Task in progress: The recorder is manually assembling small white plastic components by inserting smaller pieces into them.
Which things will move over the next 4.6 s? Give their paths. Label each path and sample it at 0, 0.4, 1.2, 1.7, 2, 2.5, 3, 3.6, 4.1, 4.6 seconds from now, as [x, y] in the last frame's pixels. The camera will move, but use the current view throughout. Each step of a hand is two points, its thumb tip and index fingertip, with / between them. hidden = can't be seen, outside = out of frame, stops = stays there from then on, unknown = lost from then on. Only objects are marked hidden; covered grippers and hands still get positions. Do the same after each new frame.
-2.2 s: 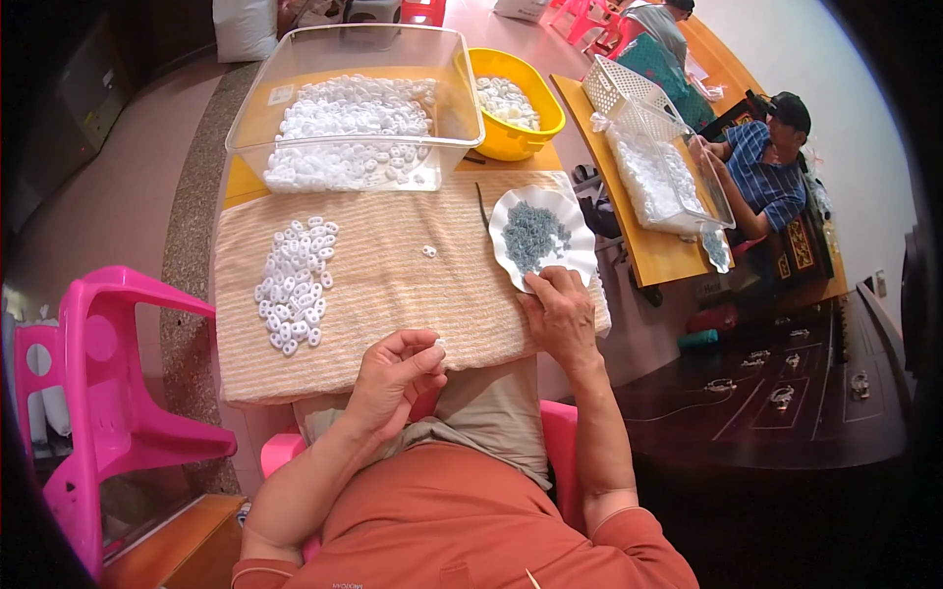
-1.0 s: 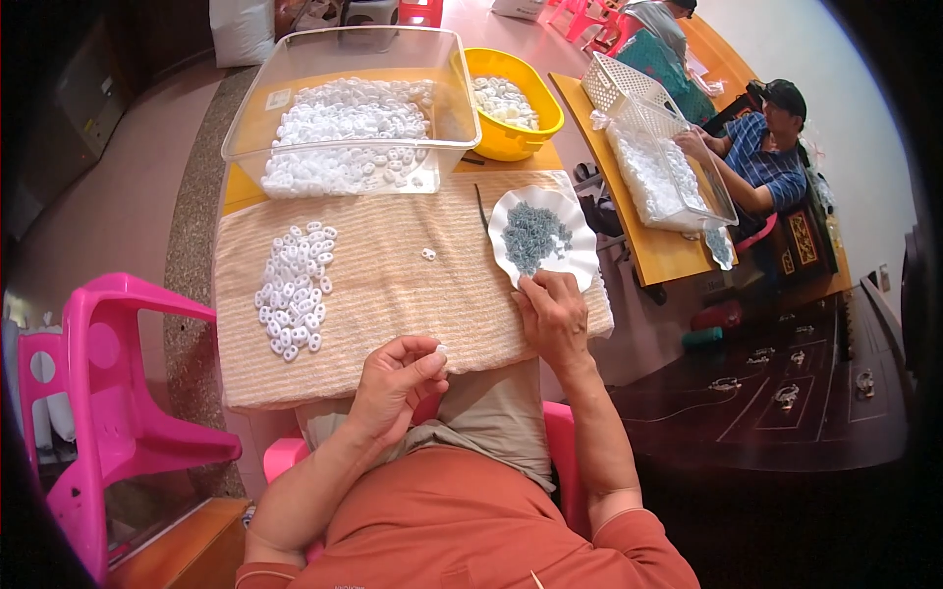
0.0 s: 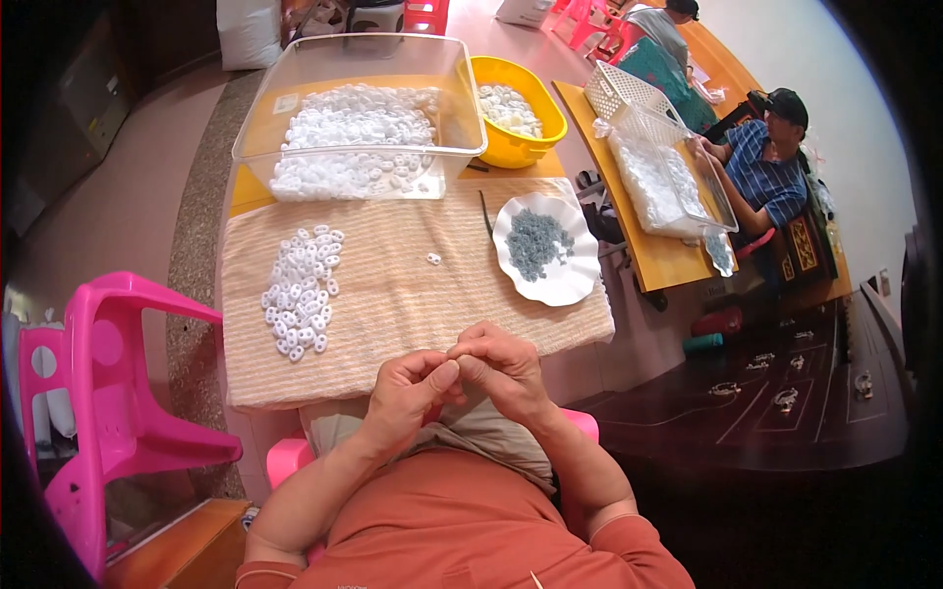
left hand: [451, 367]/[461, 365] [443, 360]/[454, 367] [442, 356]/[448, 364] [442, 357]/[442, 364] [445, 360]/[446, 367] [449, 363]/[449, 368] [448, 364]/[445, 369] [448, 369]/[444, 365] [455, 370]/[455, 371] [449, 362]/[446, 363]
right hand: [462, 362]/[455, 356] [459, 363]/[449, 354] [458, 354]/[453, 348] [457, 357]/[452, 348] [458, 362]/[454, 357] [464, 358]/[462, 363] [460, 354]/[465, 366] [463, 350]/[464, 383] [470, 351]/[472, 384] [492, 318]/[497, 313]

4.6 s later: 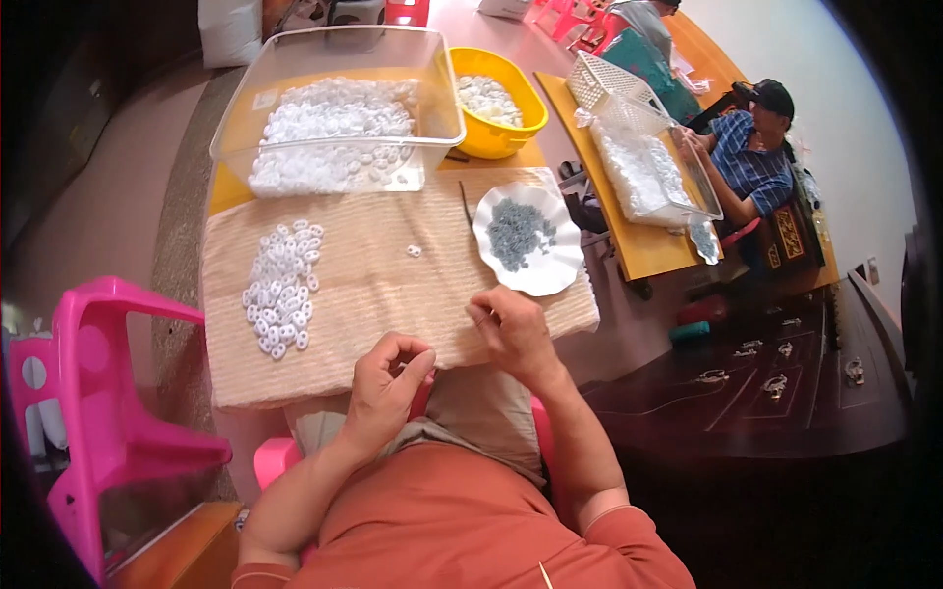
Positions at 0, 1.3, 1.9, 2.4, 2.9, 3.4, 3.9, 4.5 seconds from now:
right hand: [474, 310]/[479, 305] [450, 363]/[442, 353] [454, 348]/[450, 348] [445, 353]/[438, 350] unknown

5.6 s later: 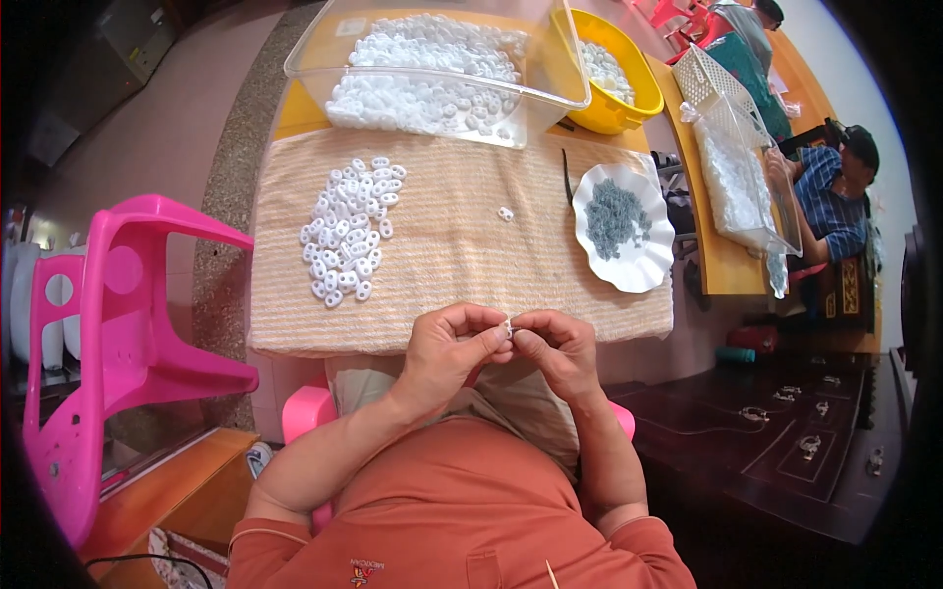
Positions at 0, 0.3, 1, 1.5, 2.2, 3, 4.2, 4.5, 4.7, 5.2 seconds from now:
small white plastic insert: [508, 328] [503, 322] [459, 281] [458, 279] [462, 282] hidden [478, 299] stops
white oval two-hole plastic shell: [398, 172] [398, 172] [398, 172] [424, 213] [471, 287] [492, 290] stops
left hand: [500, 329]/[506, 320] [498, 325]/[502, 315] [450, 286]/[450, 275] stops
right hand: [519, 336]/[512, 322] [531, 330]/[527, 318] [443, 187]/[440, 176] [414, 179]/[416, 169] [480, 295]/[471, 277] [495, 308]/[488, 279] stops

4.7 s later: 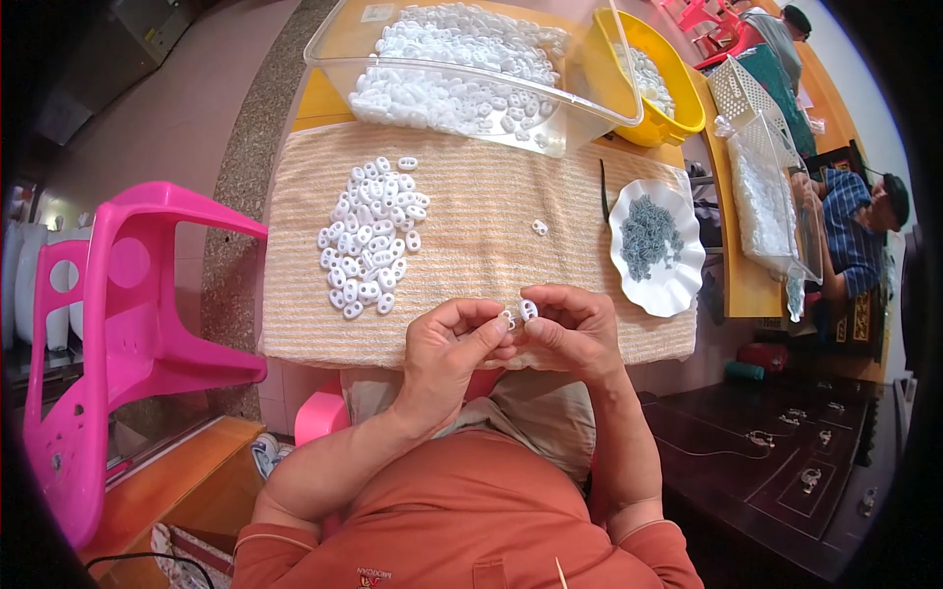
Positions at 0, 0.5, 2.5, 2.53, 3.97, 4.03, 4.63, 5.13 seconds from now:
white oval two-hole plastic shell: [529, 309] [523, 312] [527, 330] [527, 330] hidden hidden hidden hidden
right hand: [531, 325]/[522, 294] [525, 328]/[519, 296] [524, 344]/[517, 314] [525, 345]/[518, 314] [690, 129]/[687, 120] [674, 154]/[671, 144] [587, 299]/[589, 296] [592, 304]/[596, 303]

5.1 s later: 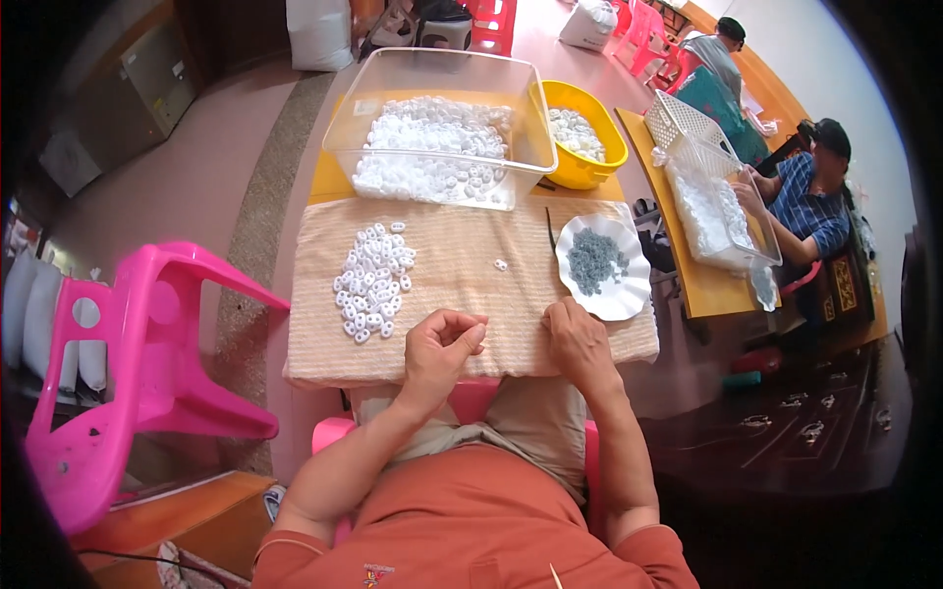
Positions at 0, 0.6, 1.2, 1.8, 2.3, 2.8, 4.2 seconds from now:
small white plastic insert: [501, 265] [501, 265] hidden hidden [518, 321] [519, 326] [520, 331]
left hand: [481, 329]/[478, 325] [496, 268]/[492, 259] [497, 261]/[493, 254] [512, 310]/[509, 303] [510, 325]/[513, 317] [512, 333]/[516, 325] [514, 337]/[518, 331]
right hand: [554, 320]/[557, 320] [552, 330]/[550, 323] [542, 328]/[544, 322] [545, 319]/[539, 315] [527, 329]/[522, 324] [528, 332]/[524, 328] [528, 336]/[522, 338]

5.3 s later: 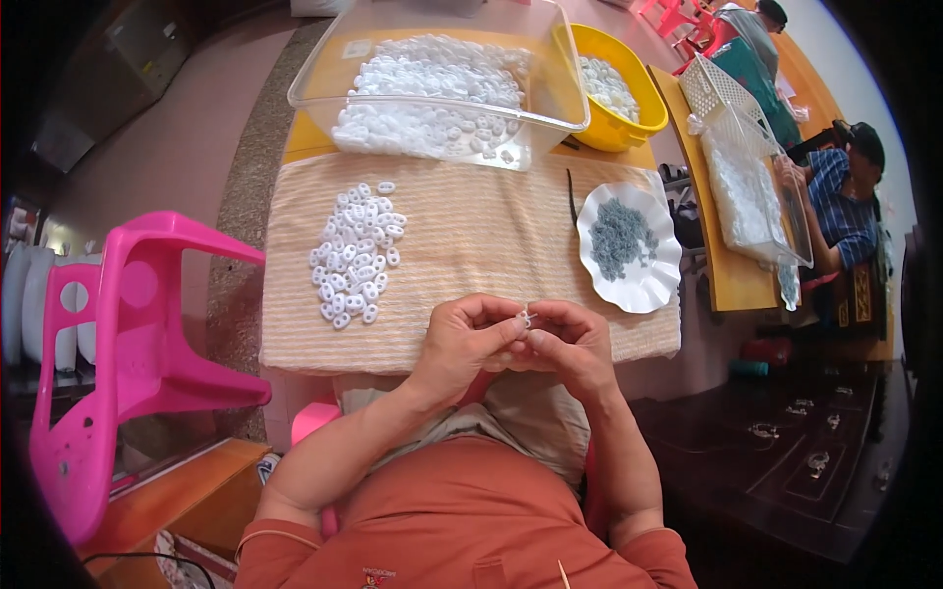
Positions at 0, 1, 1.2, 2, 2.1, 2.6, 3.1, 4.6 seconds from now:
small white plastic insert: [525, 318] [454, 328] [455, 326] [450, 320] [450, 319] [443, 314] [444, 313] [464, 326]
white oval two-hole plastic shell: [392, 256] [392, 256] [392, 256] [392, 256] [417, 264] [433, 275] [448, 287] [460, 303]
tiny grey metal spring: [526, 308] [461, 320] [463, 319] [457, 313] [457, 313] [451, 306] [452, 305] [472, 324]
left hand: [517, 322]/[520, 313] [447, 334]/[449, 320] [447, 333]/[450, 319] [444, 328]/[443, 313] [445, 330]/[442, 314] [438, 323]/[436, 309] [438, 321]/[436, 308] [458, 331]/[461, 320]
right hand: [534, 333]/[529, 308] [410, 265]/[414, 252] [407, 265]/[413, 254] [492, 265]/[484, 252] [472, 267]/[467, 254] [471, 287]/[465, 276] [486, 302]/[477, 278] [490, 324]/[478, 304]

